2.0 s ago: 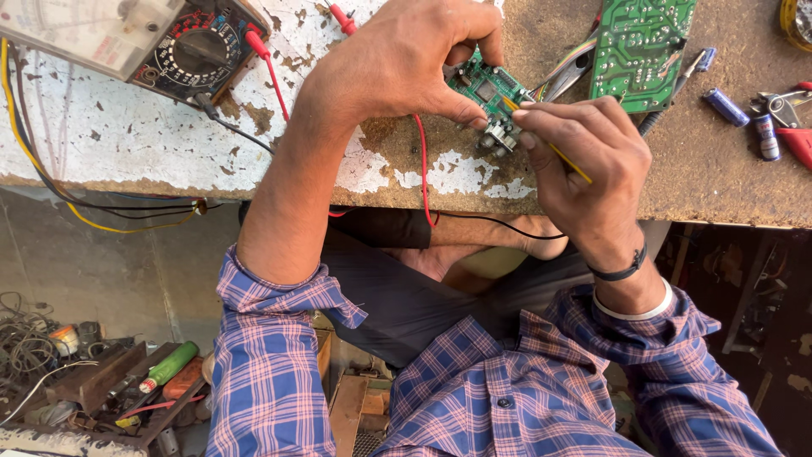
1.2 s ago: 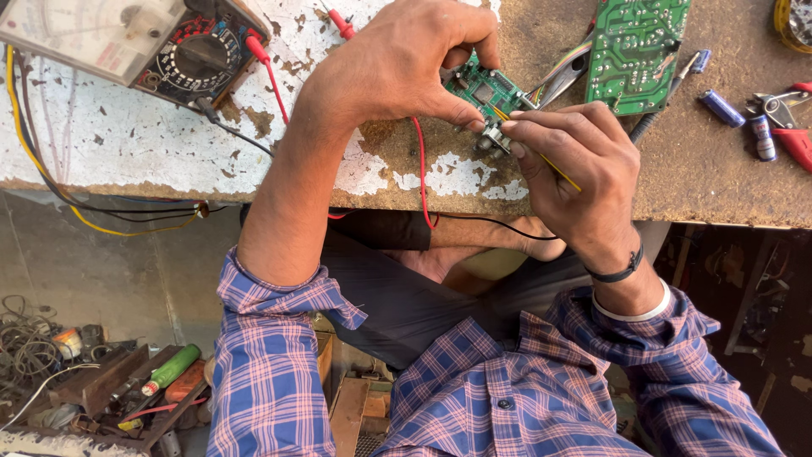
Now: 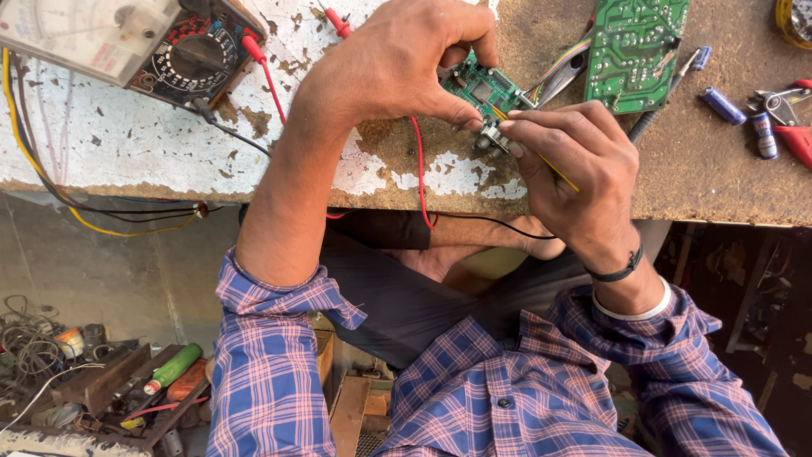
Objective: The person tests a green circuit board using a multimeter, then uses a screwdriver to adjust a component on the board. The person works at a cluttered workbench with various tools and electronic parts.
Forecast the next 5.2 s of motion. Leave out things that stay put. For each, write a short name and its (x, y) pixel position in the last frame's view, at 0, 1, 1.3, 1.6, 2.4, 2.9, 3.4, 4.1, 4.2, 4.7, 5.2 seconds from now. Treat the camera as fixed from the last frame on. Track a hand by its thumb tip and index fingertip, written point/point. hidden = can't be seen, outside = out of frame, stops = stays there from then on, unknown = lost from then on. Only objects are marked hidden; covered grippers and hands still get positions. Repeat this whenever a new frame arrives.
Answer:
yellow tweezers: (532, 145) (539, 139) (534, 141) (536, 139) (535, 139) (547, 139) (520, 144) stops
left hand: (475, 131)/(476, 60) (472, 128)/(478, 62) (472, 127)/(477, 59) (470, 130)/(476, 57) (469, 129)/(472, 62) (474, 121)/(476, 56) (459, 111)/(453, 50) (484, 142)/(482, 78) stops
right hand: (514, 139)/(510, 128) (516, 136)/(513, 121) (514, 137)/(512, 122) (516, 131)/(515, 119) (515, 131)/(513, 122) (527, 129)/(527, 113) (708, 42)/outside outside outside outside outside

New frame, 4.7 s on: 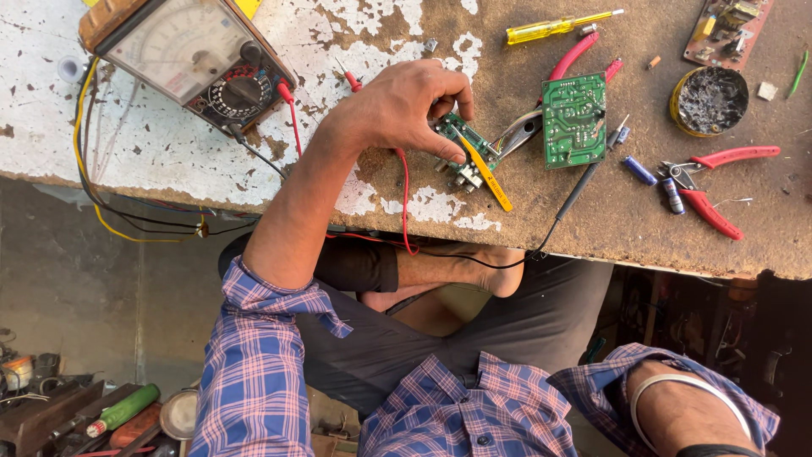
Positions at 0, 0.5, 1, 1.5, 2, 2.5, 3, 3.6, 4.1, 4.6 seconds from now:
left hand: (457, 168)/(457, 120) (459, 168)/(459, 120) (460, 168)/(459, 120) (457, 171)/(460, 121) (459, 171)/(459, 122) (461, 166)/(462, 119) (455, 175)/(462, 118) (440, 181)/(464, 115) stops
right hand: (809, 357)/outside (808, 371)/outside (802, 378)/outside (804, 418)/outside (637, 224)/(646, 186) (612, 192)/(620, 178) (615, 188)/(622, 172) (620, 185)/(625, 173) (619, 186)/(625, 178) (622, 181)/(626, 169)

